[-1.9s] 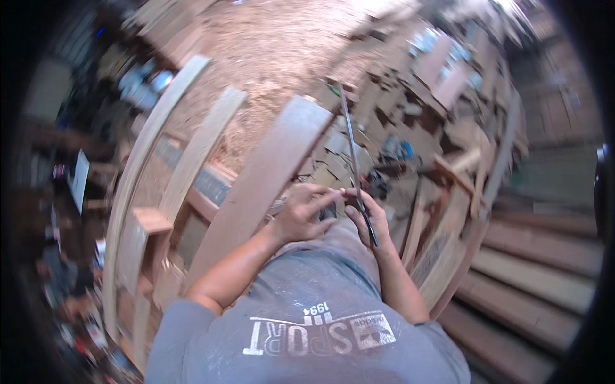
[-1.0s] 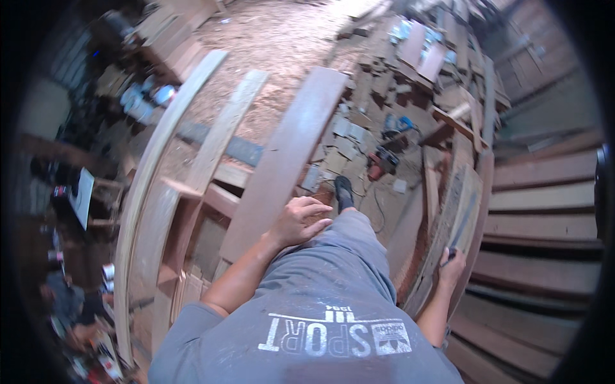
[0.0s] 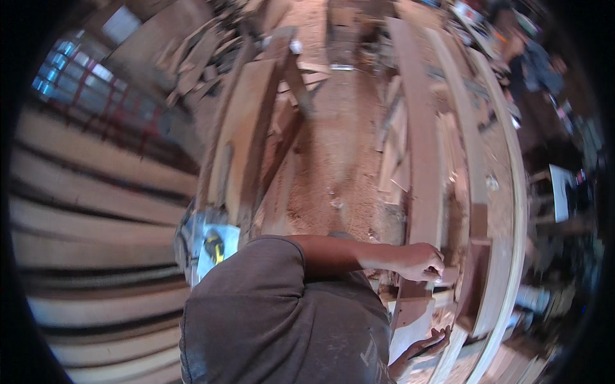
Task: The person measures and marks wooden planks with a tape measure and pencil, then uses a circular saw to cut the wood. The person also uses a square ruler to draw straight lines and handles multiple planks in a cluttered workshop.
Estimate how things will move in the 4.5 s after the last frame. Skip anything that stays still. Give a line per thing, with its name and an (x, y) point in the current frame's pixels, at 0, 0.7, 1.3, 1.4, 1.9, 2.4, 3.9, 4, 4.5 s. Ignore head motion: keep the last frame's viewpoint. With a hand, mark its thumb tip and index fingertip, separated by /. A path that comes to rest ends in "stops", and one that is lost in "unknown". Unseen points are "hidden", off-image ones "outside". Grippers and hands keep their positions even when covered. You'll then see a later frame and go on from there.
black pencil: (426, 349) (438, 323) (410, 359) (406, 353) (374, 374) outside outside stops
yellow and black tape measure: (214, 247) (214, 247) (299, 220) (374, 259) (407, 368) (383, 357) (422, 369) stops
left hand: (434, 282)/(434, 279) (259, 228)/(255, 216) (302, 229)/(299, 199) (364, 272)/(373, 242) (407, 364)/(410, 357) (374, 365)/(375, 354) (400, 304)/(402, 297) stops
right hand: (443, 335)/(447, 328) (448, 299)/(451, 289) (425, 329)/(428, 319) (408, 331)/(420, 321) (396, 361)/(404, 371) (374, 379)/(378, 383) outside stops

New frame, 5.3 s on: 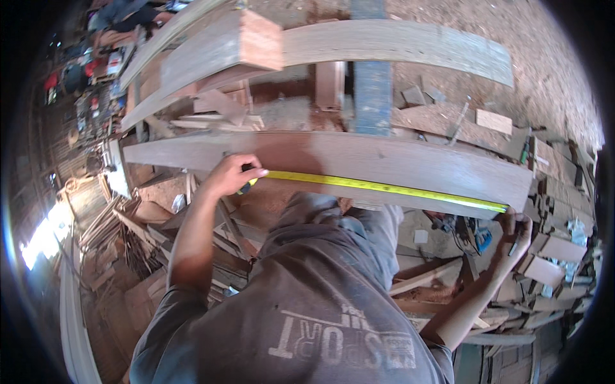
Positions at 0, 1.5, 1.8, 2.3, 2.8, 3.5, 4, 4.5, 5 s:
black pencil: (513, 244) (377, 180) (369, 166) (366, 168) (366, 170) (392, 182) (378, 176) (363, 159) (382, 204)
yellow and black tape measure: (247, 182) (250, 166) (251, 167) (251, 168) (251, 168) (250, 167) (250, 166) (254, 165) (250, 169)
right hand: (511, 212)/(510, 216) (344, 166)/(341, 159) (339, 171)/(347, 167) (336, 171)/(346, 168) (336, 170)/(347, 167) (361, 164)/(366, 163) (349, 165)/(353, 159) (332, 158)/(337, 155) (372, 188)/(370, 174)

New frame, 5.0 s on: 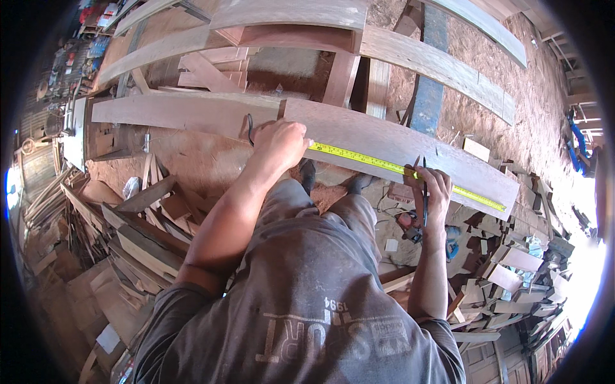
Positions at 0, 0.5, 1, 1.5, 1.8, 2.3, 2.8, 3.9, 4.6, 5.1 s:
black pencil: (425, 195) (433, 197) (434, 197) (435, 197) (435, 196) (399, 160) (396, 152) (430, 228) (388, 218) (357, 200)
yellow and black tape measure: (290, 141) (300, 143) (301, 142) (302, 142) (302, 142) (301, 143) (305, 145) (291, 163) (324, 186) (341, 183)
left hand: (309, 142)/(297, 139) (320, 144)/(305, 140) (321, 144)/(305, 142) (320, 144)/(305, 143) (321, 143)/(306, 142) (321, 144)/(307, 142) (314, 142)/(308, 140) (325, 155)/(309, 152) (351, 183)/(344, 180) (335, 114)/(340, 123)
right hand: (414, 181)/(420, 167) (424, 182)/(428, 170) (425, 180)/(429, 171) (425, 180)/(430, 171) (424, 181)/(430, 170) (373, 152)/(373, 146) (370, 154)/(374, 150) (441, 222)/(439, 211) (385, 188)/(383, 176) (327, 196)/(348, 158)

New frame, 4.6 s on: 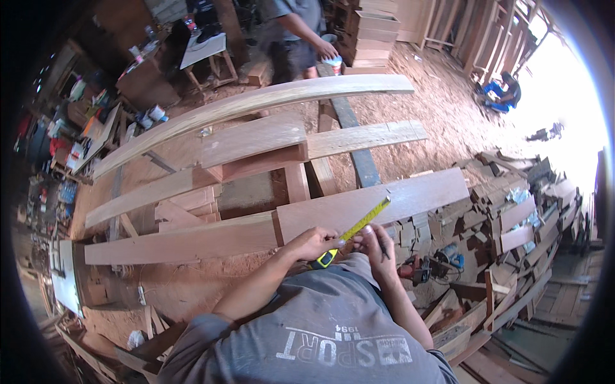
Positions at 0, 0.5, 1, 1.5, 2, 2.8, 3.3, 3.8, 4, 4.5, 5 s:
black pencil: (382, 249) (354, 246) (320, 244) (241, 271) (232, 285) (230, 284) (227, 283) stops
yellow and black tape measure: (327, 257) (337, 242) (307, 252) (232, 272) (228, 289) (225, 286) (221, 286) stops
left hand: (344, 243)/(338, 247) (311, 200)/(316, 206) (163, 190)/(171, 190) (207, 214)/(213, 220) (218, 210)/(220, 216) (218, 211)/(220, 215) (217, 214)/(218, 219) stops
right hand: (367, 230)/(362, 226) (333, 254)/(333, 226) (310, 262)/(300, 242) (224, 277)/(232, 264) (216, 288)/(228, 280) (213, 287)/(224, 278) (210, 284)/(226, 276) stops

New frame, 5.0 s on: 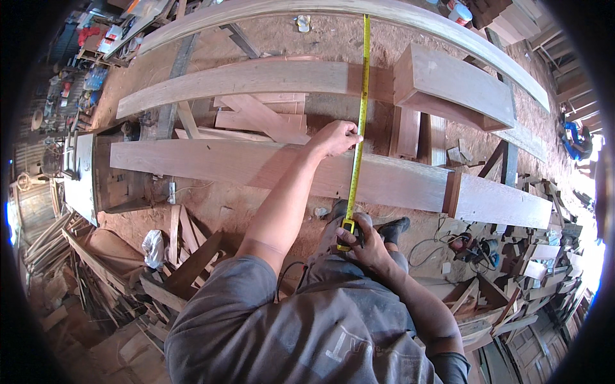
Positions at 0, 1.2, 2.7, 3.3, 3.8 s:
black pencil: (360, 234) (361, 236) (392, 241) (480, 266) (494, 259)
yellow and black tape measure: (346, 233) (346, 233) (386, 238) (483, 254) (500, 246)
left hand: (362, 139)/(354, 141) (357, 163)/(342, 149) (372, 130)/(374, 130) (482, 229)/(478, 227) (493, 220)/(491, 219)
right hand: (340, 234)/(353, 220) (339, 232)/(352, 219) (371, 246)/(383, 216) (472, 263)/(486, 234) (491, 256)/(505, 226)

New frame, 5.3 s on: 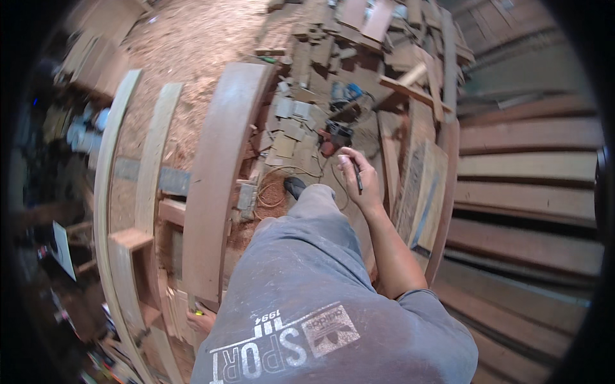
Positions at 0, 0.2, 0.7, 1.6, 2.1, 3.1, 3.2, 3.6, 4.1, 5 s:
metal try square with dark handle: (424, 217) (424, 217) (421, 215) (185, 240) (200, 231) (197, 233) (197, 234) (188, 231) (195, 230) (197, 226)
black pencil: (357, 177) (381, 203) (415, 245) (219, 208) (231, 184) (232, 182) (231, 183) (195, 221) (198, 220) (159, 211)
left hand: (195, 302)/(184, 305) (175, 284)/(163, 286) (220, 246)/(208, 240) (235, 217)/(233, 212) (233, 206)/(232, 204) (228, 212)/(230, 208) (228, 212)/(229, 209) (228, 211)/(229, 207) (228, 207)/(229, 204) (228, 206)/(232, 203)
right hand: (345, 159)/(346, 152) (413, 195)/(421, 195) (409, 241)/(423, 231) (251, 222)/(223, 222) (245, 187)/(229, 200) (242, 187)/(231, 195) (239, 189)/(229, 197) (203, 229)/(212, 220) (213, 224)/(214, 217) (169, 216)/(170, 212)

